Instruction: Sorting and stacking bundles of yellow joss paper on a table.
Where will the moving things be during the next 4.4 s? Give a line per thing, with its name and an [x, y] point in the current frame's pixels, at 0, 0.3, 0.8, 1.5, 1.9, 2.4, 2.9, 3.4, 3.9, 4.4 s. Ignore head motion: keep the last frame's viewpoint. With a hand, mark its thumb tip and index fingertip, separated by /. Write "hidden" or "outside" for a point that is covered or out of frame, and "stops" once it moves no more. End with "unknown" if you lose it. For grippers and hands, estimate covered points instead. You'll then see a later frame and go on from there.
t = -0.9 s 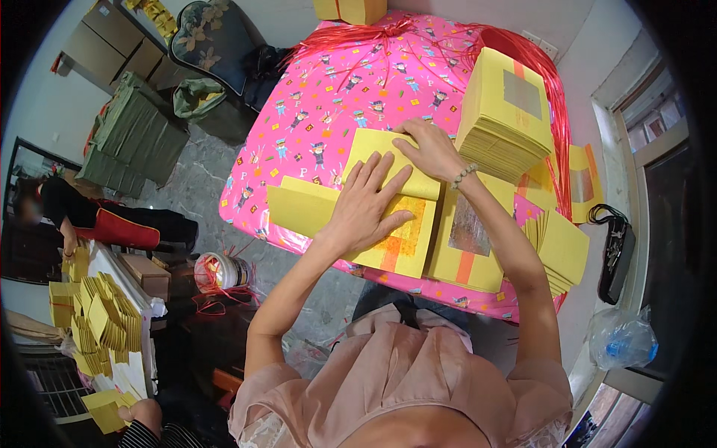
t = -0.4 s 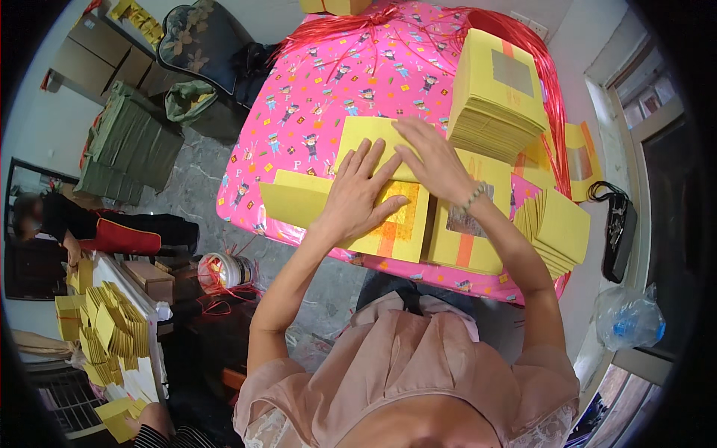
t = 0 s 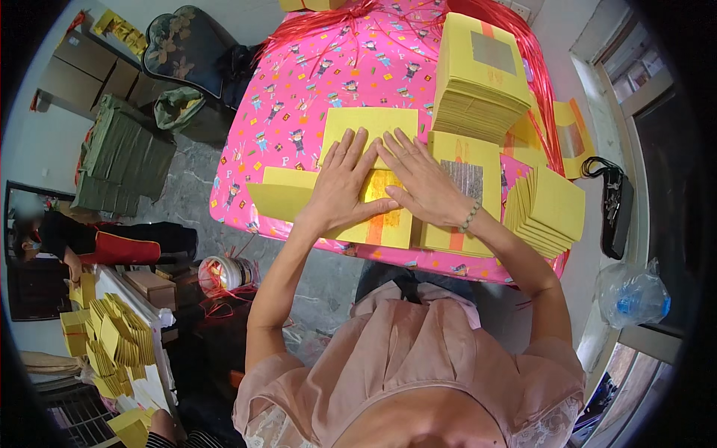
folded bundle of yellow joss paper: [370, 138] [370, 139] [369, 138] [361, 156] [354, 167] [357, 182] [370, 168] [371, 165] [340, 147] [291, 178]
yellow joss paper sheet with gold foil: [281, 200] [281, 200] [281, 200] [281, 200] [281, 200] [281, 200] [281, 200] [271, 245] [278, 212] [275, 226]
left hand: [394, 204]/[375, 140] [384, 199]/[358, 137] [372, 184]/[354, 133] [327, 160]/[309, 137] [316, 181]/[301, 157] [317, 193]/[305, 167] [248, 258]/[244, 254] [262, 232]/[266, 217] [311, 208]/[303, 199] [315, 216]/[308, 211]
right hand: [387, 189]/[380, 146] [389, 198]/[373, 161] [389, 185]/[371, 155] [384, 198]/[377, 177] [417, 152]/[420, 114] [398, 169]/[396, 146] [397, 154]/[396, 147] [398, 152]/[399, 147] [369, 128]/[370, 127] [304, 159]/[307, 158]

